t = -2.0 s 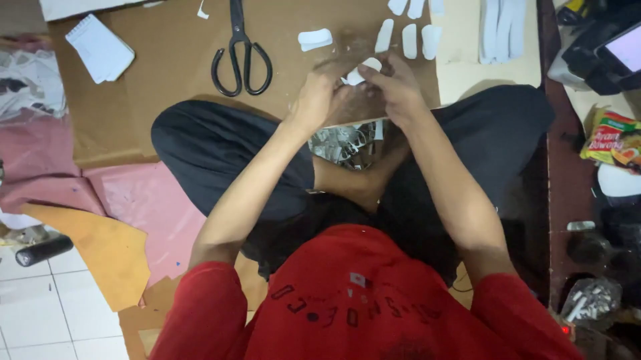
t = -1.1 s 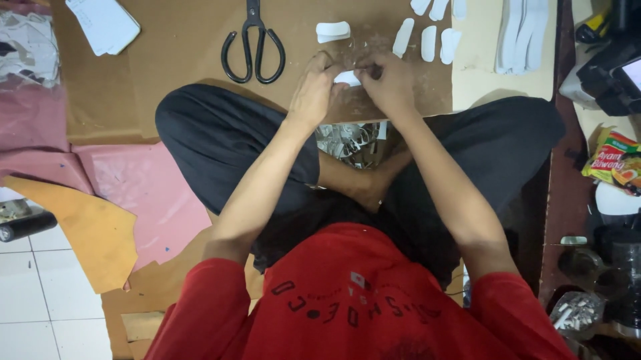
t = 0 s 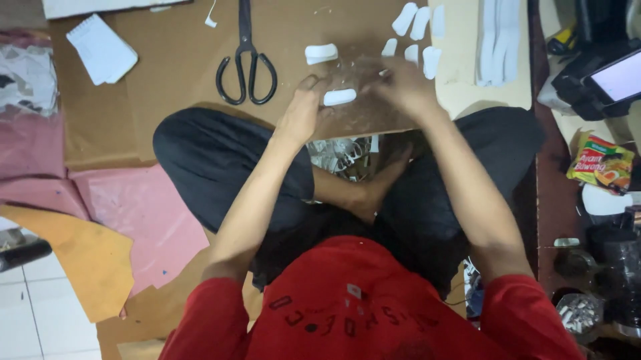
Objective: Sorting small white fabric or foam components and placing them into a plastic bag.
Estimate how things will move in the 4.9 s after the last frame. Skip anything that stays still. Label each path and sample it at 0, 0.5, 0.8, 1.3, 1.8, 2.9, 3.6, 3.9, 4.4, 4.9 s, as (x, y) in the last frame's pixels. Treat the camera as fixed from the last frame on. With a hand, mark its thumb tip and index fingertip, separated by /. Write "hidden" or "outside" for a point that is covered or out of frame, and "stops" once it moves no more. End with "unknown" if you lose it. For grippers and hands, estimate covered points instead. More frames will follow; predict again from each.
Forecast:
stack of white oval pieces: (340, 97) (340, 97) (340, 97) (340, 97) (340, 97) (340, 97) (340, 97) (340, 97) (340, 97) (352, 92)
white oval piece: (389, 48) (398, 43) (397, 45) (373, 45) (358, 78) (385, 57) (387, 61) (386, 63) (347, 80) hidden
white oval piece: (431, 61) (437, 58) (431, 57) (441, 47) (362, 64) (388, 57) (388, 61) (387, 63) (348, 80) hidden
left hand: (328, 115)/(336, 77) (391, 50)/(386, 42) (390, 49)/(387, 44) (376, 47)/(381, 48) (348, 59)/(359, 58) (363, 55)/(372, 45) (381, 62)/(382, 53) (375, 69)/(380, 59) (342, 87)/(340, 78) (342, 111)/(348, 76)
right hand: (370, 93)/(365, 63) (436, 60)/(453, 58) (430, 60)/(444, 54) (440, 49)/(453, 39) (358, 75)/(363, 53) (390, 67)/(395, 50) (396, 73)/(387, 54) (393, 76)/(387, 55) (361, 80)/(361, 77) (354, 92)/(356, 69)

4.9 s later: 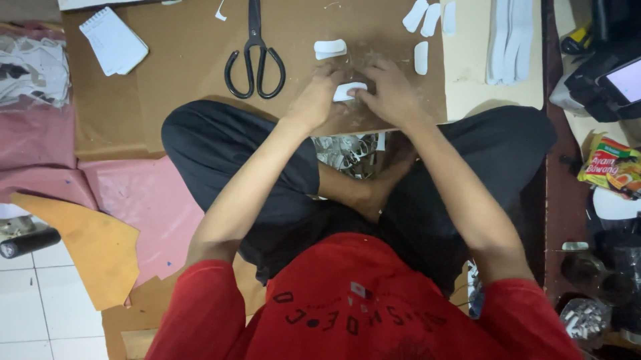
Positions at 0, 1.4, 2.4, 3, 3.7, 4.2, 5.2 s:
white oval piece: (421, 58) (421, 58) (421, 58) (431, 44) (417, 62) (415, 59) (418, 64)
white oval piece: (450, 18) (450, 18) (450, 18) (450, 18) (446, 19) (451, 20) (419, 64)
left hand: (342, 112)/(349, 77) (340, 103)/(338, 67) (378, 67)/(371, 64) (421, 47)/(422, 40) (411, 67)/(406, 45) (407, 57)/(400, 58) (404, 64)/(410, 54)
right hand: (353, 93)/(356, 70) (366, 101)/(363, 68) (444, 46)/(446, 46) (437, 47)/(447, 42) (456, 18)/(443, 1) (456, 20)/(466, 9) (421, 69)/(416, 55)

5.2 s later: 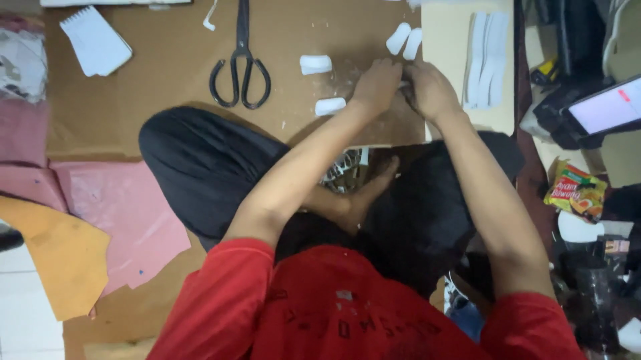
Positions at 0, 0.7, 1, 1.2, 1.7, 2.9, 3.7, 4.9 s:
white oval piece: (404, 84) (317, 55) hidden hidden hidden hidden hidden hidden
white oval piece: (406, 84) (318, 55) hidden hidden hidden hidden hidden hidden
white oval piece: (399, 38) (399, 38) (399, 38) (399, 38) (399, 38) (413, 36) (393, 56) (395, 47)
white oval piece: (413, 43) (413, 43) (413, 43) (413, 43) (413, 43) (423, 48) (404, 49) (396, 48)
left hand: (390, 84)/(395, 74) (311, 57)/(310, 53) (316, 66)/(319, 45) (320, 74)/(330, 49) (312, 74)/(321, 57) (407, 35)/(404, 28) (391, 44)/(388, 51) (380, 63)/(391, 33)
right hand: (407, 89)/(402, 76) (327, 56)/(331, 52) (331, 58)/(334, 50) (330, 66)/(325, 45) (339, 58)/(333, 57) (423, 50)/(423, 36) (400, 56)/(405, 48) (394, 64)/(395, 35)

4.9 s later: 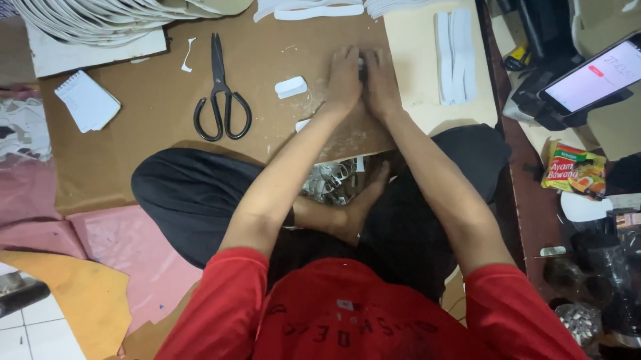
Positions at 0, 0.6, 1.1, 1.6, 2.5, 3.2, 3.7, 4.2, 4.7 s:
stack of white oval pieces: (302, 125) (302, 125) (300, 120) (301, 120) (307, 121) (320, 130) (344, 97) (340, 99) (345, 102)
white oval piece: (361, 64) (324, 92) (300, 115) hidden hidden hidden hidden hidden hidden
white oval piece: (362, 64) (327, 92) (302, 115) hidden hidden hidden hidden hidden hidden
left hand: (353, 78)/(358, 49) (319, 105)/(320, 88) (298, 119)/(293, 114) (295, 131)/(299, 111) (305, 121)/(307, 114) (327, 141)/(324, 114) (340, 116)/(334, 74) (338, 111)/(335, 67) (343, 114)/(339, 77)
right hand: (363, 79)/(359, 53) (332, 98)/(327, 87) (311, 115)/(315, 111) (312, 117)/(310, 109) (314, 123)/(317, 118) (326, 147)/(333, 119) (350, 116)/(352, 74) (348, 113)/(348, 74) (351, 116)/(352, 70)

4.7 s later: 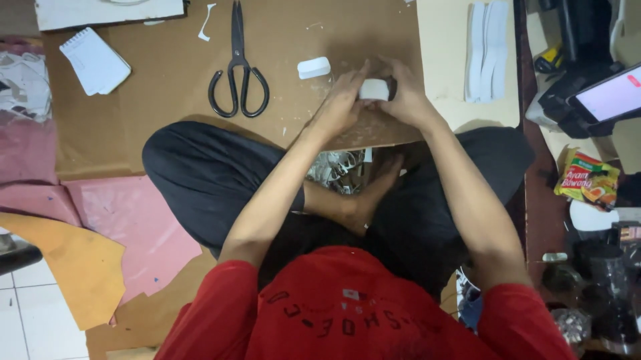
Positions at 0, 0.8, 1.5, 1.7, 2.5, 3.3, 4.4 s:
stack of white oval pieces: (375, 90) (380, 79) (374, 83) (373, 86) (372, 89) (385, 75) (433, 24)
left hand: (367, 102)/(369, 63) (368, 68)/(367, 76) (365, 96)/(374, 69) (358, 89)/(370, 75) (368, 96)/(356, 83) (374, 90)/(379, 59) (387, 74)/(392, 58)
right hand: (375, 106)/(382, 57) (377, 75)/(381, 79) (380, 98)/(375, 67) (384, 95)/(376, 76) (380, 93)/(368, 83) (401, 92)/(391, 56) (444, 46)/outside

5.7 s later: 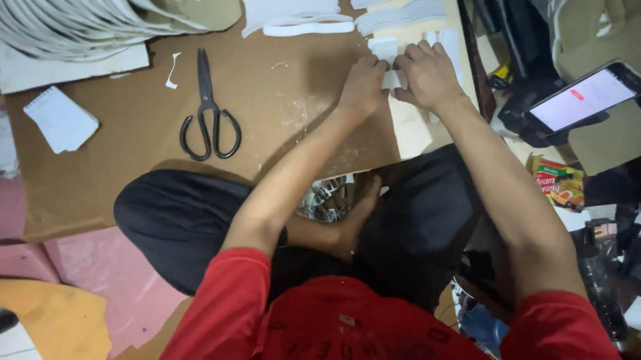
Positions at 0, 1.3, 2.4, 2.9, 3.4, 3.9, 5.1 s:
smaller stack of white oval pieces: (393, 78) (389, 94) stops
clear plastic bag of metal parts: hidden outside (313, 140) (318, 144) (318, 153) (315, 156) (308, 161)
left hand: (387, 93)/(386, 72) (315, 68)/(316, 60) (307, 128)/(309, 100) (307, 133)/(314, 116) (300, 115)/(297, 119) (298, 126)/(301, 124) (309, 128)/(296, 132)
right hand: (396, 91)/(399, 66) outside (312, 141)/(332, 114) (327, 138)/(325, 130) (327, 147)/(327, 152) (319, 147)/(309, 153) (316, 153)/(318, 142)

